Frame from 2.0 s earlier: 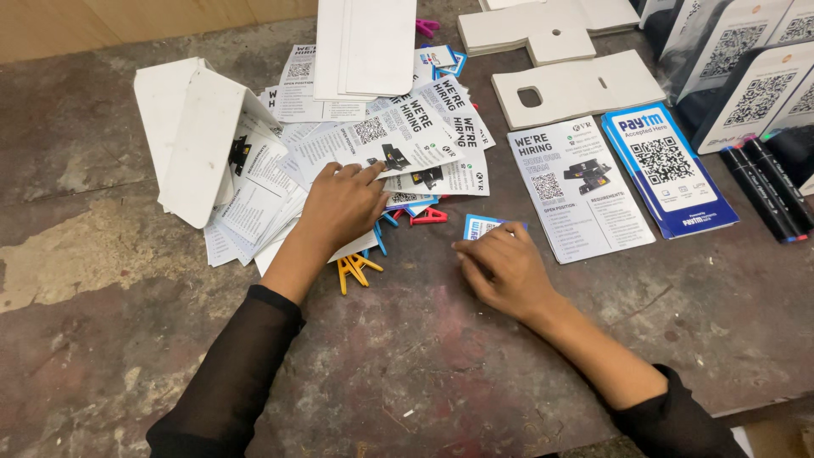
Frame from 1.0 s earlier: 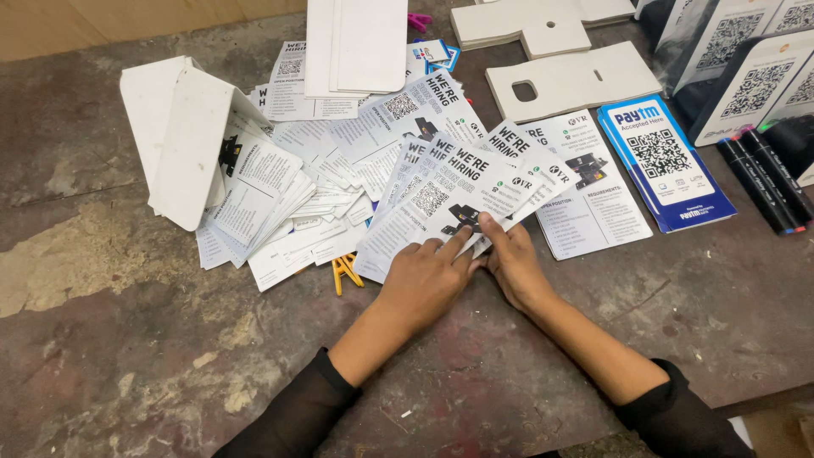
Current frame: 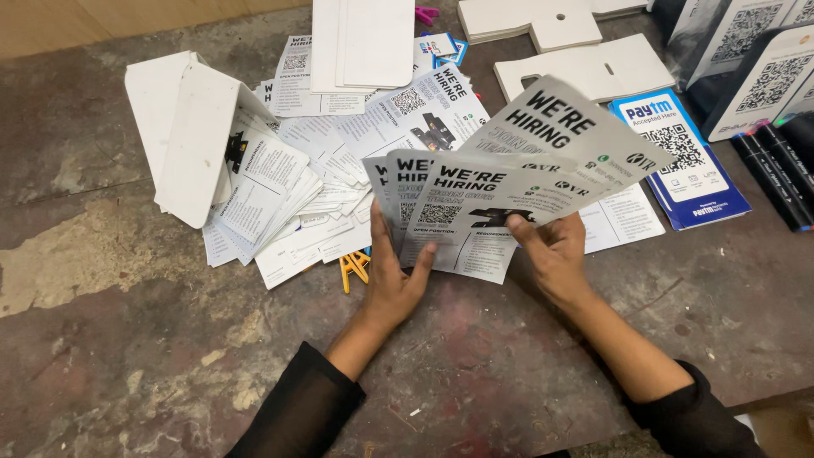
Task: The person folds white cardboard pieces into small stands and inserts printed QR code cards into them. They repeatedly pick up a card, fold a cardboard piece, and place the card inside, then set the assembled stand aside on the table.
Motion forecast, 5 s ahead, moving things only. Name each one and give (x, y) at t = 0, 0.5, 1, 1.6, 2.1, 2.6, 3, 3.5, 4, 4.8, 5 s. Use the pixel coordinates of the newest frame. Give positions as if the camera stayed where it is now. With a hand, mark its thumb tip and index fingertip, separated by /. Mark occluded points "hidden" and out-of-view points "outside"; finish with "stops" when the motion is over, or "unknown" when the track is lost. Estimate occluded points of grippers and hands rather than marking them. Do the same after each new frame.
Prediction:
bunch of We're Hiring flyers: (490, 191) (474, 227) (478, 219) (477, 226) (479, 203) (606, 138) (589, 165) (582, 170) (575, 171) stops
left hand: (431, 248)/(374, 202) (432, 250)/(387, 207) (448, 256)/(401, 209) (445, 254)/(412, 216) (440, 249)/(417, 216) (459, 264)/(439, 211) (506, 278)/(517, 237) (559, 245)/(573, 214) (558, 245)/(564, 218) stops
right hand: (515, 221)/(521, 198) (508, 231)/(531, 191) (507, 227)/(517, 197) (499, 229)/(518, 196) (499, 224)/(504, 203) (631, 152)/(632, 131) (627, 167)/(644, 149) (621, 171)/(646, 144) (613, 176)/(637, 150) (613, 172)/(631, 155) (611, 172)/(629, 155)

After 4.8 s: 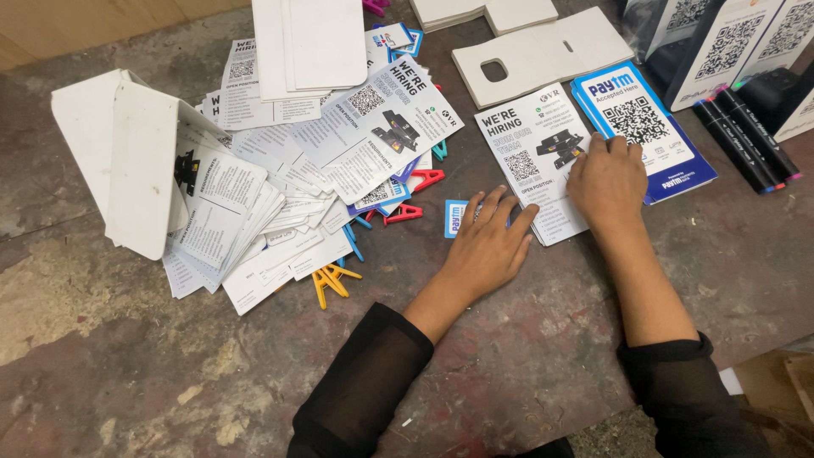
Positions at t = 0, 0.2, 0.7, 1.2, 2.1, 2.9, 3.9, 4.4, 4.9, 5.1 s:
We're Hiring flyers: (376, 129) (376, 129) (376, 129) (376, 129) (375, 135) (398, 170) (392, 163) (428, 148) stops
stack of flat white cardboard pieces: (309, 42) (309, 42) (309, 42) (309, 42) (309, 42) (309, 42) (309, 42) (323, 50) stops
left hand: (530, 240)/(533, 206) (531, 240)/(534, 206) (528, 240)/(531, 208) (492, 214)/(488, 184) (400, 189)/(359, 134) (402, 228)/(383, 226) (306, 121)/(309, 114) (330, 180)/(326, 144) (330, 199)/(331, 166) (327, 179)/(328, 164)
right hand: (581, 158)/(597, 139) (579, 159)/(595, 139) (574, 158)/(593, 135) (545, 163)/(556, 132) (441, 257)/(428, 240) (409, 211)/(401, 184) (416, 205)/(419, 184) (435, 195)/(453, 153) (441, 193)/(446, 157) (452, 181)/(454, 155)

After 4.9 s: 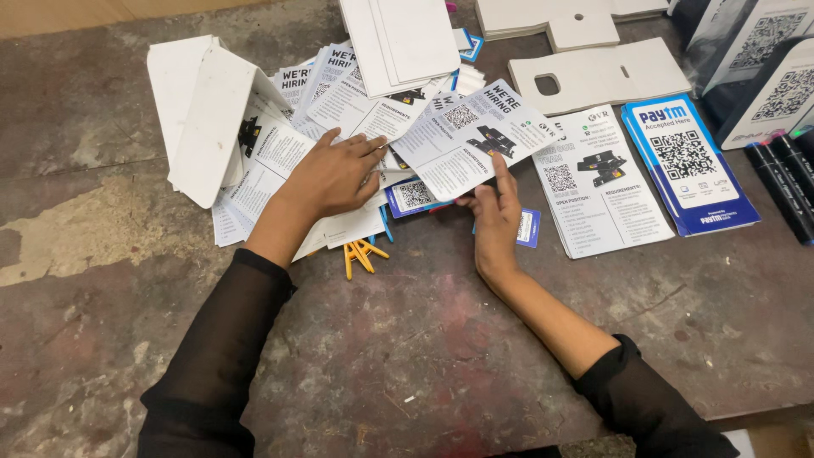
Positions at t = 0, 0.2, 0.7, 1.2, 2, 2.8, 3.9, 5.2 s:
We're Hiring flyers: (473, 140) (474, 145) (459, 195) (483, 212) (495, 205) (480, 235) (486, 263) (468, 216)
left hand: (375, 178)/(380, 147) (376, 158)/(378, 145) (412, 160)/(403, 161) (456, 251)/(438, 251) (420, 233)/(368, 191) (438, 267)/(394, 218) (463, 264)/(454, 222) (425, 249)/(395, 214)
right hand: (482, 187)/(492, 153) (496, 176)/(501, 151) (490, 238)/(495, 189) (502, 217)/(482, 205) (504, 223)/(530, 186) (507, 252)/(523, 220) (540, 195)/(541, 182) (494, 236)/(500, 209)

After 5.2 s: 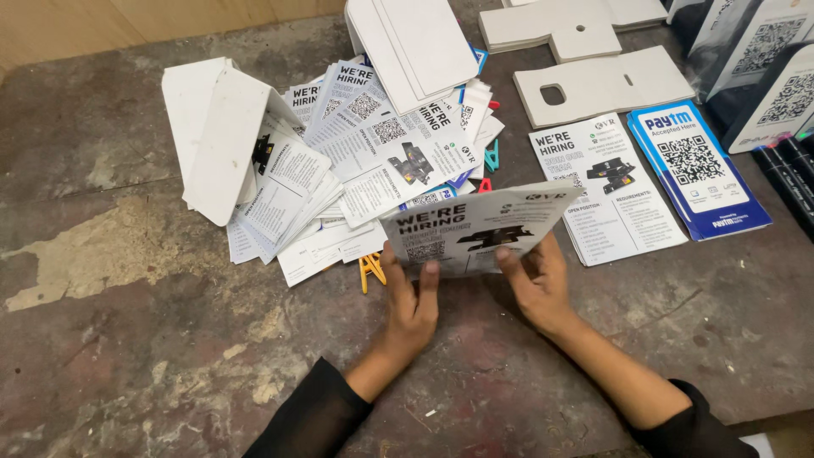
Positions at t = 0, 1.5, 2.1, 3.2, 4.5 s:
We're Hiring flyers: (477, 232) (616, 172) (590, 176) (589, 180) (598, 191)
left hand: (434, 265)/(404, 230) (576, 212)/(579, 187) (566, 213)/(566, 188) (564, 221)/(567, 186) (360, 159)/(326, 128)
right hand: (502, 251)/(508, 223) (650, 179)/(660, 164) (645, 183)/(643, 180) (623, 180)/(645, 167) (519, 218)/(517, 204)

